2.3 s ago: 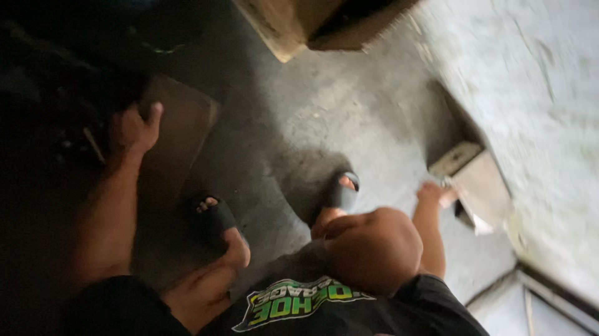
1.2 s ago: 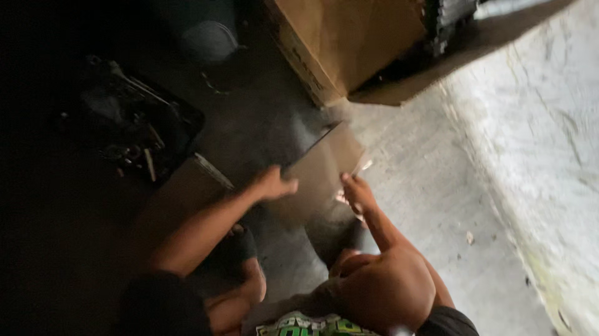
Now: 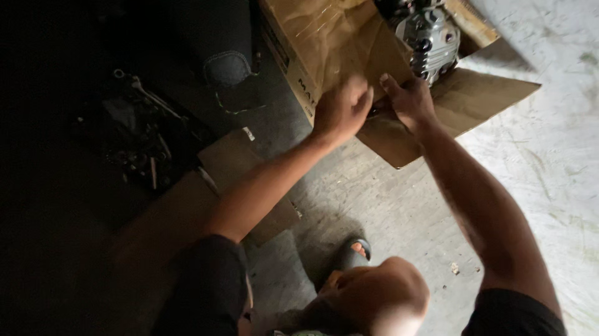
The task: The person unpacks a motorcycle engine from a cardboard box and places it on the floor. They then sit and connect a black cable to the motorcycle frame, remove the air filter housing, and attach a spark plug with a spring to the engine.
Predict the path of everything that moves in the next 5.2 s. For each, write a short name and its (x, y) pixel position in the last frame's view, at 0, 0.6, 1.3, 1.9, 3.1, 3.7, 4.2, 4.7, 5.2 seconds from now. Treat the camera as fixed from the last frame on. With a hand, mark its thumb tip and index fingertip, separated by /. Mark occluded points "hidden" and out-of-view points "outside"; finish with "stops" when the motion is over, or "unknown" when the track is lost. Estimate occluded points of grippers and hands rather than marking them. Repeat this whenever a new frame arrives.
large open cardboard box: (384, 70) (392, 58) (376, 65) (362, 47) (324, 49) (348, 87) stops
black plastic bag: hidden hidden (370, 2) outside hidden outside (363, 47) (423, 225) (350, 176)
left hand: (372, 89)/(365, 85) (358, 25)/outside (352, 33)/(343, 19) (352, 37)/(352, 36) (275, 113)/(273, 118) (287, 153)/(275, 148) (285, 151)/(275, 149) (282, 156)/(276, 154) (279, 170)/(271, 165)
right hand: (387, 75)/(385, 85) (363, 95)/(365, 95) (380, 108)/(377, 94) (338, 2)/outside unknown

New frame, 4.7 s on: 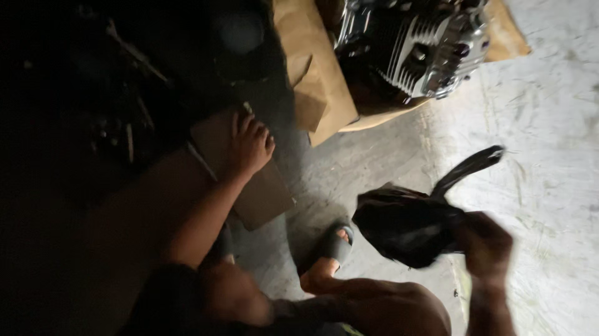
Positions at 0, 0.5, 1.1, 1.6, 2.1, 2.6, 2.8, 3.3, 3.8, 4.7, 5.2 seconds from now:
large open cardboard box: (360, 65) (360, 65) (360, 65) (360, 65) (360, 65) (335, 47) (331, 43) (306, 77) (301, 128) (298, 139) (298, 139)
black plastic bag: (412, 224) (348, 170) (241, 128) (201, 97) (226, 121) stops
silver motorcycle engine: (412, 42) (412, 42) (412, 42) (412, 42) (412, 42) (412, 42) (412, 42) (412, 42) (412, 42) (385, 129) (376, 132)
left hand: (271, 137)/(263, 134) (265, 151)/(257, 144) (263, 155)/(243, 134) (233, 103)/(205, 96) (334, 173)/(335, 158) (358, 105)/(357, 108) (355, 105)/(354, 108) (331, 155)/(327, 156) (326, 221)/(321, 222) (354, 115)/(336, 110) (338, 111)/(333, 101)
right hand: (456, 219)/(455, 220) (377, 165)/(377, 170) (281, 100)/(276, 90) (215, 54)/(221, 51) (408, 140)/(418, 119) (403, 96)/(413, 73) (401, 95)/(409, 87) (386, 153)/(391, 142) (384, 213)/(390, 203) (434, 154)/(421, 154) (388, 154)/(376, 155)

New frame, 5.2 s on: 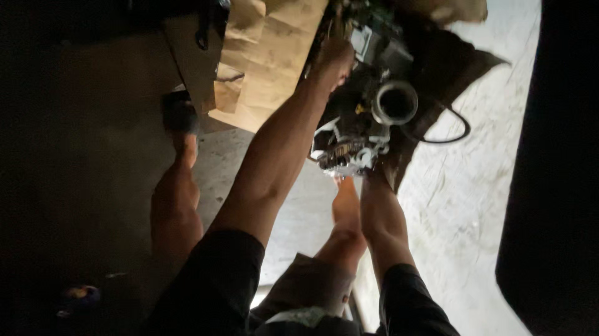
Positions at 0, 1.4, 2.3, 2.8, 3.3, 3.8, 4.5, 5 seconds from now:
silver motorcycle engine: (363, 93) (345, 190) (261, 289) outside outside outside outside outside
left hand: (350, 54)/(352, 41) (284, 175)/(282, 183) (193, 297)/(173, 326) (380, 335)/outside outside outside outside outside
right hand: (370, 116)/(361, 112) (363, 208)/(351, 203) (260, 281)/(248, 267) outside/(329, 331) outside outside outside outside

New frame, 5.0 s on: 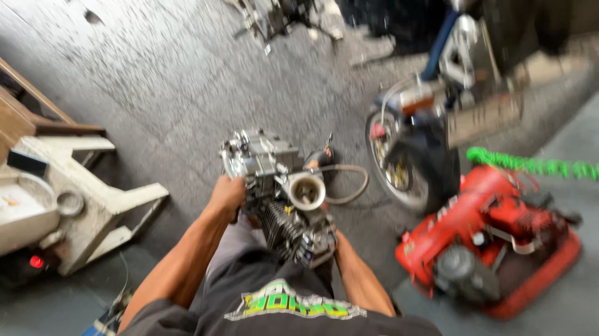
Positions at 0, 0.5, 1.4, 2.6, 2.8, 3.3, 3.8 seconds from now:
silver motorcycle engine: (278, 191) (282, 159) (288, 123) (295, 130) (292, 126) (298, 125) (292, 120)
left hand: (242, 182)/(247, 188) (254, 138)/(254, 147) (252, 126)/(253, 127) (272, 144)/(278, 146) (271, 145)/(277, 149) (273, 146)/(276, 152) (284, 142)/(278, 150)
right hand: (299, 201)/(291, 206) (299, 170)/(292, 175) (314, 125)/(309, 130) (332, 114)/(336, 126) (346, 107)/(345, 118) (351, 118)/(352, 121) (343, 120)/(350, 119)

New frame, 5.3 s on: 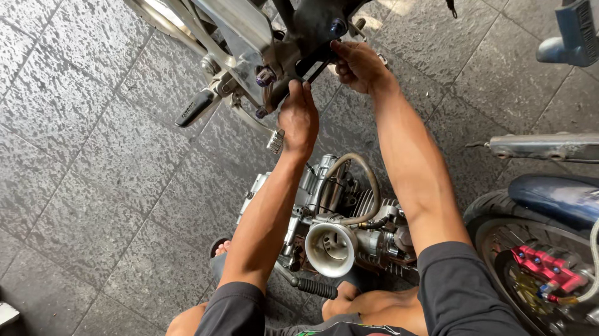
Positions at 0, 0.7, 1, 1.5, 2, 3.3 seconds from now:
long dark bolt with blue head: (317, 71) (312, 75) (314, 74) (313, 76) (313, 76) (316, 83)
left hand: (306, 82)/(303, 92) (300, 87)/(298, 96) (300, 86)/(298, 96) (301, 86)/(296, 99) (302, 88)/(297, 99) (306, 94)/(299, 104)
right hand: (328, 35)/(327, 50) (331, 44)/(325, 47) (331, 44)/(323, 42) (331, 41)/(323, 45) (328, 41)/(322, 48) (331, 51)/(325, 59)

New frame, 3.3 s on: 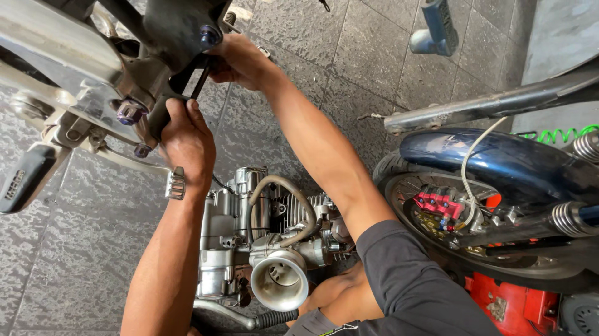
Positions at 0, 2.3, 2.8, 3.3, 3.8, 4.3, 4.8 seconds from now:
long dark bolt with blue head: (199, 84) hidden hidden (190, 88) (194, 81) (179, 115) (178, 141)

